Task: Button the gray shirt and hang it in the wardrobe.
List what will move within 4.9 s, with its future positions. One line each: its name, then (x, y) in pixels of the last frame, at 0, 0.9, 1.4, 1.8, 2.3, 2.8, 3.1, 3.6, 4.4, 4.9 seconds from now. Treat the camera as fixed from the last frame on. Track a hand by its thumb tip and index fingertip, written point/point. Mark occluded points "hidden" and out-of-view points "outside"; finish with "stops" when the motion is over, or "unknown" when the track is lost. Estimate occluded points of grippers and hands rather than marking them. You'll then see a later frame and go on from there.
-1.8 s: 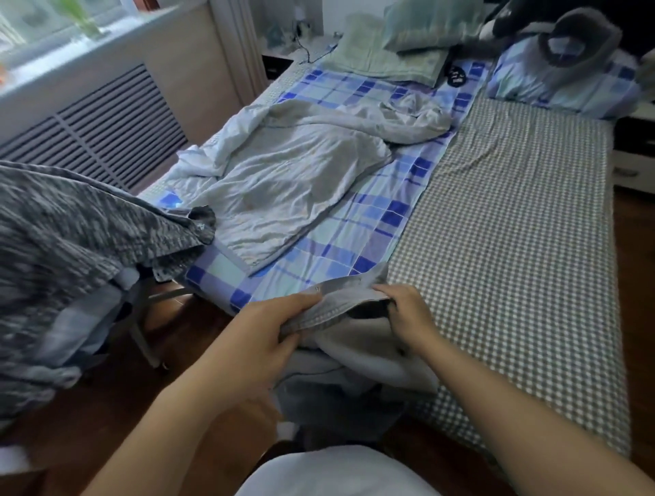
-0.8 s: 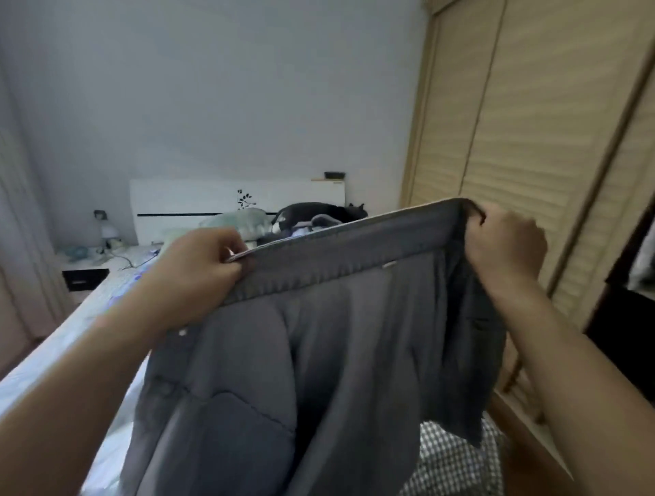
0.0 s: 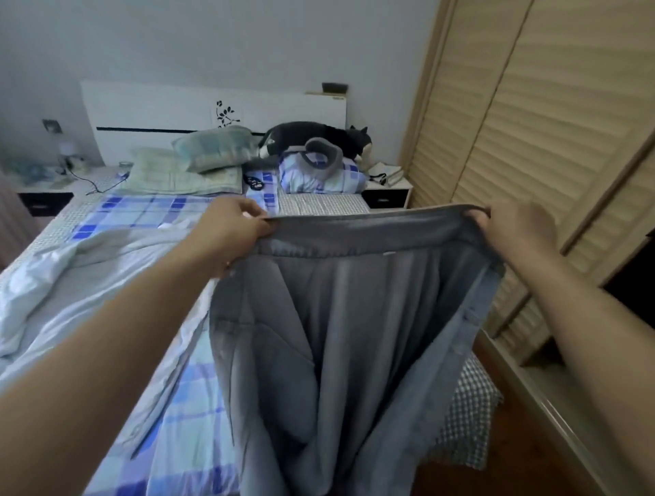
gray denim shirt: (343, 353) (327, 374) (355, 366) (358, 358) (353, 354) stops
right hand: (468, 207)/(485, 217) (399, 366)/(411, 369) (475, 362)/(481, 361) (462, 332)/(463, 327) outside outside outside outside outside outside

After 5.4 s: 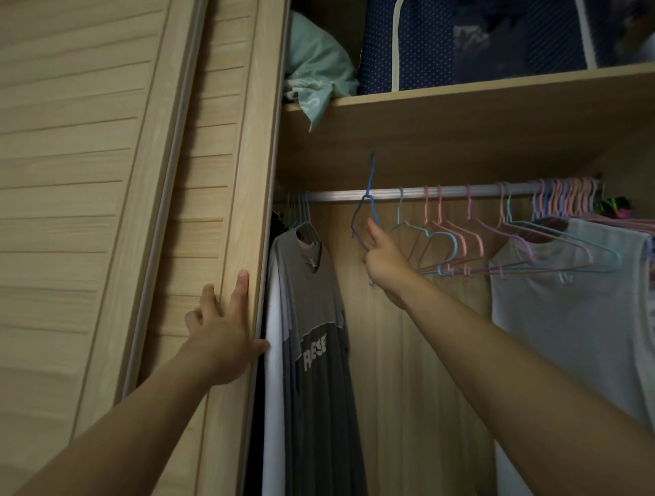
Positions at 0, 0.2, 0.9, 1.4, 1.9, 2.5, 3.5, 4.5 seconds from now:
blue wire hanger: (366, 220) (362, 237) outside hidden hidden hidden hidden hidden
right hand: (373, 262)/(373, 223) (383, 298)/(381, 251) unknown

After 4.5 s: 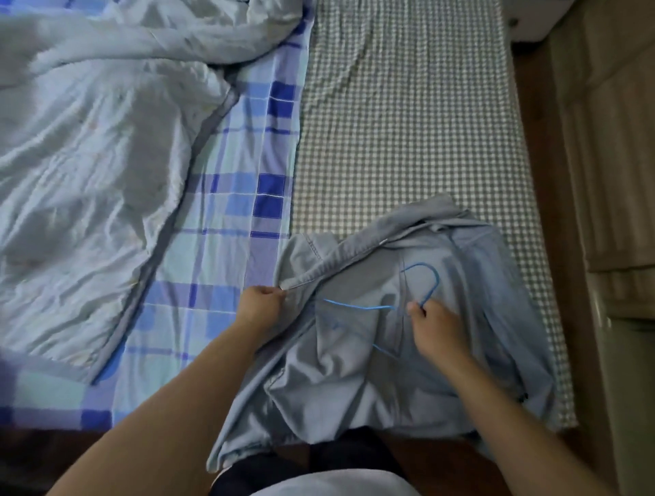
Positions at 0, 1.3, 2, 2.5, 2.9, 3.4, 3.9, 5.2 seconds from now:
gray denim shirt: (384, 337) (401, 367) (405, 382) (420, 403) (416, 397) (416, 385) (399, 374) outside
blue wire hanger: (404, 322) (481, 325) (457, 295) (453, 290) (400, 285) (385, 285) (343, 388) (490, 217)
left hand: (283, 293)/(284, 300) (333, 318)/(325, 357) (364, 319)/(369, 337) (362, 318)/(337, 333) (305, 329)/(290, 343) (343, 329)/(323, 321) (224, 390)/(281, 382) unknown
right hand: (415, 301)/(415, 319) (530, 319)/(525, 347) (508, 285)/(501, 310) (514, 287)/(503, 313) (435, 286)/(432, 309) (425, 294)/(427, 320) (411, 274)/(417, 264) unknown

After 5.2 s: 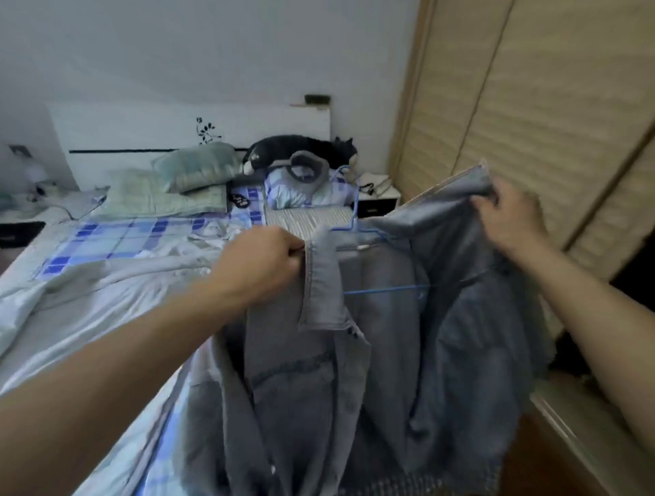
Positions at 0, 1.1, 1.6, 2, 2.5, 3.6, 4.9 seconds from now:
gray denim shirt: (368, 358) (430, 302) (433, 303) (351, 333) (329, 432) (329, 432) (337, 459)
blue wire hanger: (358, 256) (410, 143) (361, 94) (319, 216) (320, 329) stops
left hand: (300, 251)/(305, 253) (402, 112)/(427, 88) (402, 52)/(394, 56) (298, 209)/(294, 214) (324, 449)/(316, 421) (360, 482)/(346, 459) outside
right hand: (473, 197)/(479, 202) (627, 110)/(635, 76) (612, 73)/(596, 69) (389, 209)/(399, 214) (371, 427)/(371, 402) (387, 480)/(389, 443) outside

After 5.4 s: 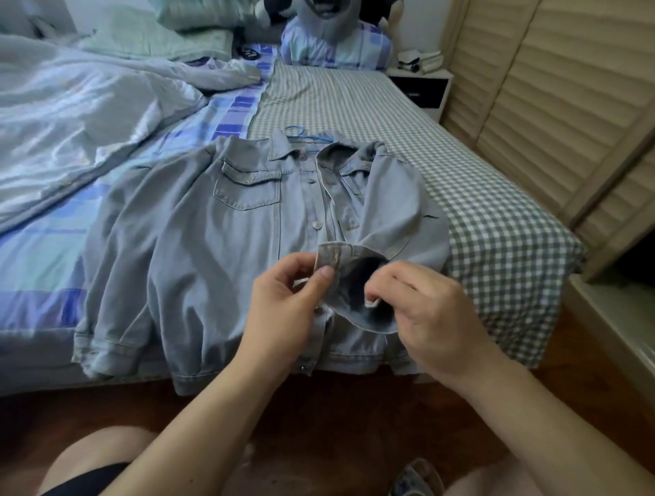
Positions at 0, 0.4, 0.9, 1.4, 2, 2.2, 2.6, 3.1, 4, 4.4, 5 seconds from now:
gray denim shirt: (281, 245) (277, 247) (273, 249) (274, 253) (270, 254) (271, 252) (271, 254) (271, 252) (297, 259) (313, 255) (306, 259)
left hand: (328, 270)/(335, 267) (334, 282)/(341, 280) (362, 306)/(364, 308) (370, 308)/(372, 302) (362, 310)/(363, 306) (363, 313)/(362, 308) (350, 303)/(354, 304) (350, 313)/(366, 298) (243, 341)/(252, 322) (86, 370)/(55, 359) (162, 344)/(141, 340)
right hand: (393, 280)/(372, 288) (383, 300)/(377, 302) (371, 297)/(372, 312) (389, 288)/(385, 292) (366, 316)/(361, 296) (375, 311)/(373, 299) (373, 297)/(358, 286) (366, 306)/(376, 304) (474, 304)/(452, 306) (304, 309)/(298, 284) (294, 334)/(279, 286)

